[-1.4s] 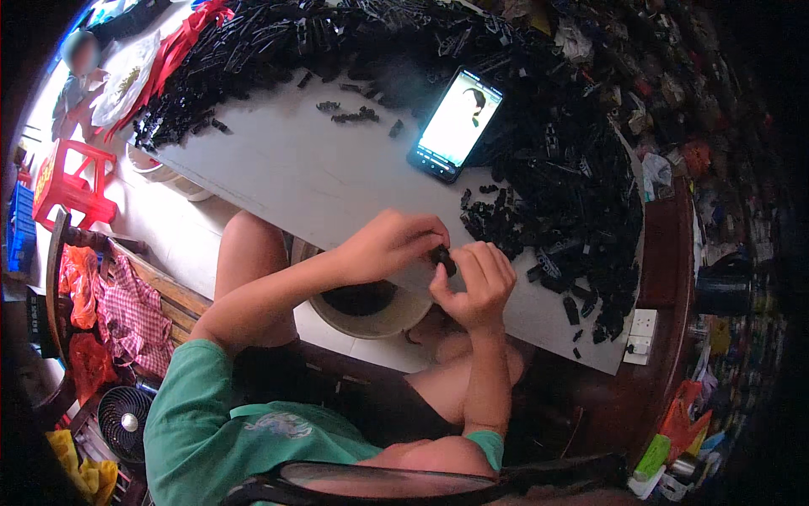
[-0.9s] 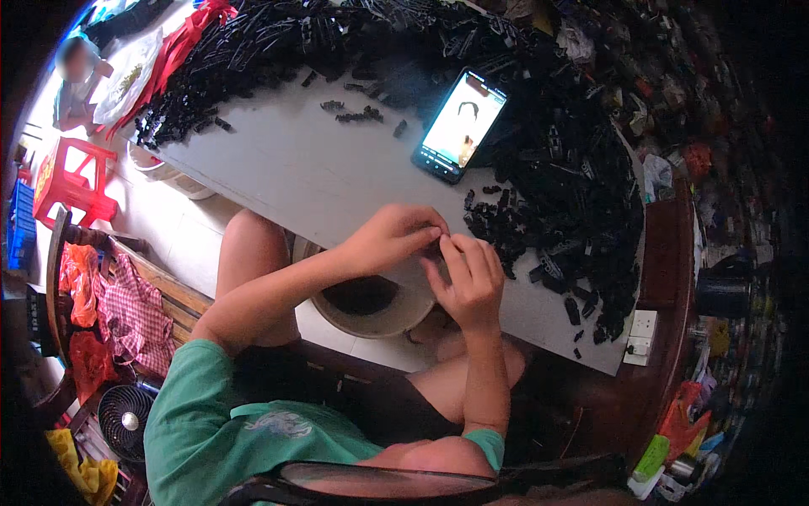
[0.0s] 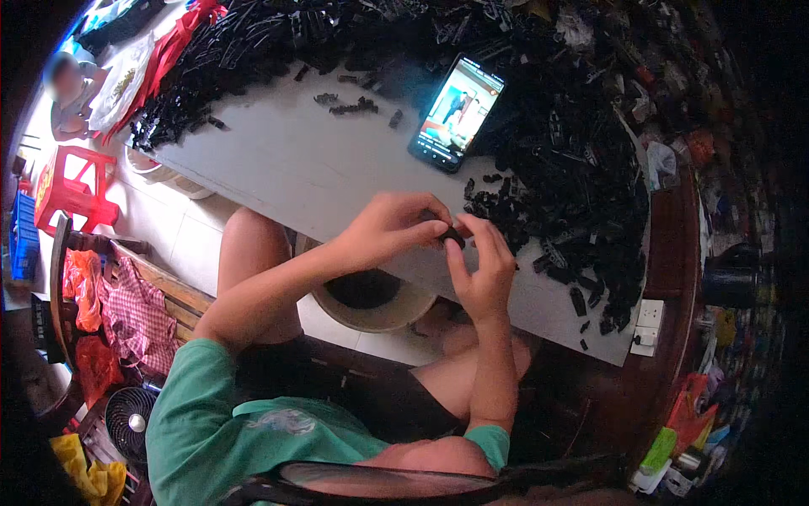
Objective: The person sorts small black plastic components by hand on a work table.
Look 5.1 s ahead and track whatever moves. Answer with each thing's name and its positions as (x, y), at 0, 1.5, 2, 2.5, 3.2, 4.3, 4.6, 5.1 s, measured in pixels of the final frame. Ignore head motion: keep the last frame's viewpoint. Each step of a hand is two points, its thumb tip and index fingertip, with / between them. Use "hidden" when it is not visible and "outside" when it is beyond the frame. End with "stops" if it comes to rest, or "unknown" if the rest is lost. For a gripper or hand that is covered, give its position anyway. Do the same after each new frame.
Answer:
black oblong plastic clip: hidden hidden (453, 215) (448, 230) (425, 218) (435, 221) (440, 213) (443, 220)
small black plastic insert: hidden hidden (497, 238) (460, 221) hidden hidden hidden hidden
left hand: (440, 230)/(447, 224) (386, 67)/(384, 42) (428, 193)/(438, 194) (444, 236)/(449, 229) (419, 207)/(426, 204) (432, 220)/(435, 214) (444, 218)/(450, 214) (447, 231)/(455, 211)
right hand: (455, 239)/(462, 221) (477, 234)/(482, 221) (492, 234)/(495, 216) (461, 246)/(462, 231) (454, 188)/(462, 156) (442, 233)/(444, 216) (452, 233)/(456, 213) (448, 237)/(457, 208)

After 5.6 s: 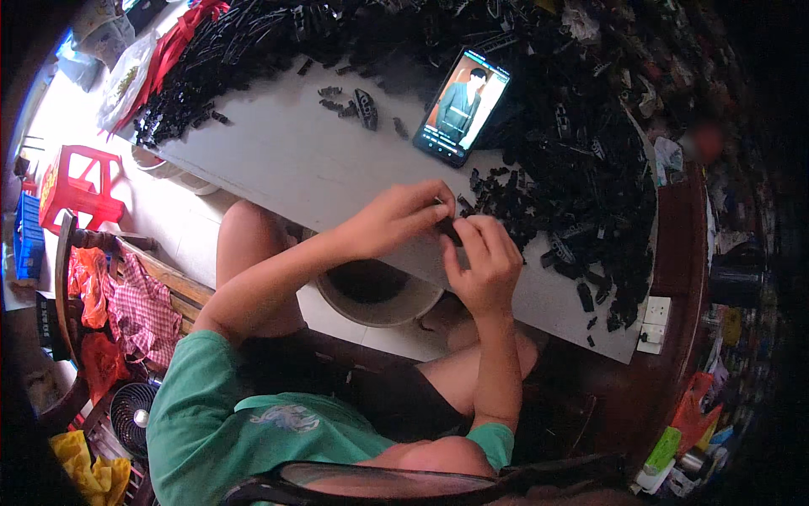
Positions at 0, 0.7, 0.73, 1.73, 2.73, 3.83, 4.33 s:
black oblong plastic clip: (365, 109) (365, 109) (365, 109) (365, 109) (354, 109) (438, 211) (445, 214)
left hand: (444, 215)/(443, 212) (445, 222)/(451, 230) (445, 220)/(452, 227) (450, 236)/(447, 221) (362, 113)/(363, 92) (445, 223)/(451, 216) (455, 223)/(458, 218)
right hand: (450, 239)/(458, 227) (457, 242)/(458, 225) (455, 241)/(457, 223) (449, 241)/(446, 225) (469, 222)/(474, 207) (460, 235)/(459, 219) (467, 240)/(468, 228)

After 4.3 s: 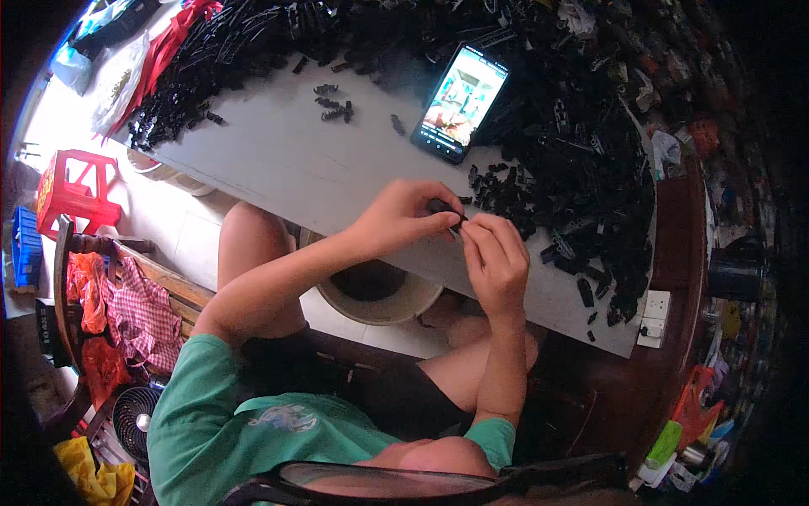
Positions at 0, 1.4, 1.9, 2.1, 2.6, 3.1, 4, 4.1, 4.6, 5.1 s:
black oblong plastic clip: (444, 211) (435, 221) (437, 219) (437, 215) (445, 220) (419, 258) hidden hidden hidden hidden
black oblong plastic clip: hidden hidden hidden hidden hidden hidden hidden (441, 192) (441, 207) (443, 212)
small black plastic insert: (465, 200) (465, 200) (465, 200) (465, 200) (465, 200) (465, 200) (472, 215) (469, 219) hidden hidden
left hand: (453, 219)/(456, 214) (437, 239)/(443, 219) (440, 227)/(445, 218) (441, 217)/(446, 213) (444, 230)/(448, 216) (411, 178)/(413, 163) (402, 143)/(403, 130) (430, 183)/(435, 180) (447, 212)/(452, 209) (445, 221)/(449, 211)
right hand: (465, 236)/(467, 224) (442, 233)/(456, 231) (457, 238)/(456, 223) (458, 242)/(456, 225) (448, 237)/(452, 219) (423, 274)/(423, 250) (464, 219)/(470, 211) (462, 225)/(471, 218) (463, 228)/(461, 216) (452, 229)/(447, 217)

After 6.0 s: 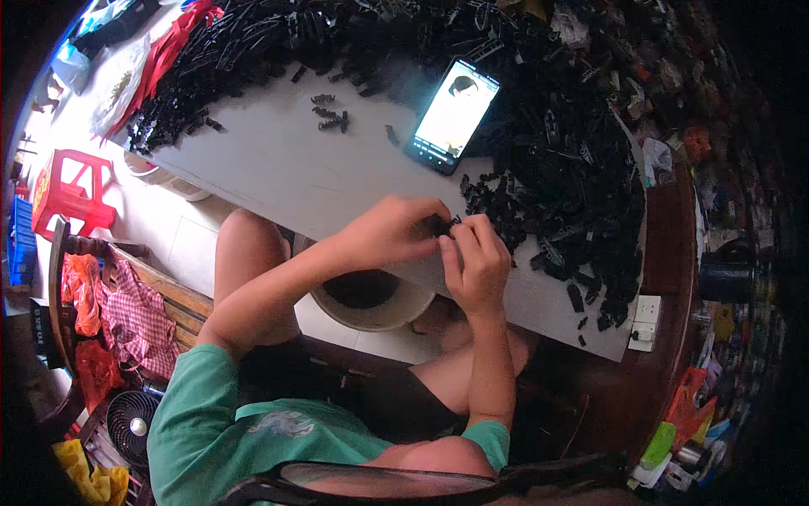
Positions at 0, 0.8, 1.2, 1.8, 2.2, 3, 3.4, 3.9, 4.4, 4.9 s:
black oblong plastic clip: (437, 226) (435, 220) (434, 220) (441, 225) (429, 253) hidden hidden hidden hidden hidden
black oblong plastic clip: hidden hidden hidden hidden hidden (368, 91) (424, 188) (446, 227) stops
left hand: (437, 241)/(446, 221) (443, 229)/(446, 221) (441, 226)/(447, 222) (441, 234)/(448, 220) (409, 182)/(410, 178) (356, 101)/(359, 90) (413, 196)/(423, 177) (431, 237)/(448, 220) (446, 227)/(451, 225) (444, 236)/(450, 224)
right hand: (444, 238)/(456, 236) (457, 243)/(453, 230) (453, 243)/(453, 230) (446, 241)/(441, 228) (436, 263)/(437, 242) (462, 222)/(471, 208) (474, 226)/(479, 211) (492, 227)/(494, 212) (460, 243)/(461, 233) (449, 244)/(447, 232)

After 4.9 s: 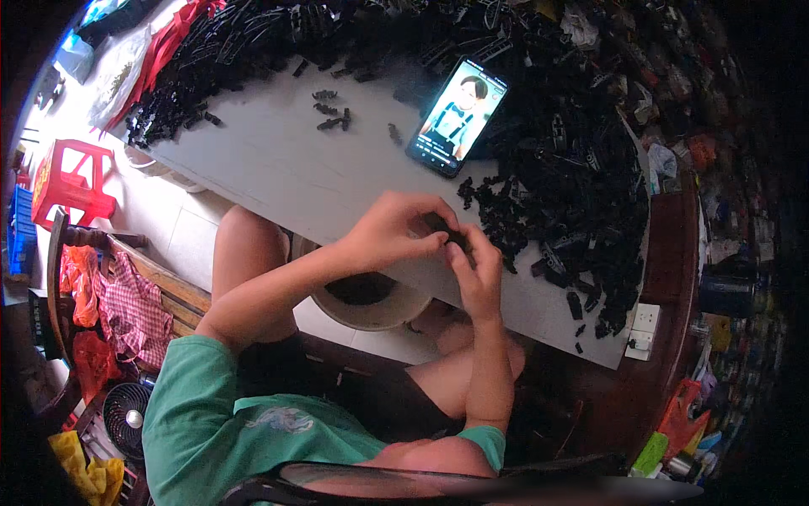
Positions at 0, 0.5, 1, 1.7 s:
left hand: (444, 240)/(451, 227) (443, 230)/(453, 222) (378, 81)/(378, 58) (358, 73)/(356, 67)
right hand: (448, 247)/(447, 235) (446, 252)/(451, 231) (391, 289)/(393, 268) (451, 225)/(457, 216)

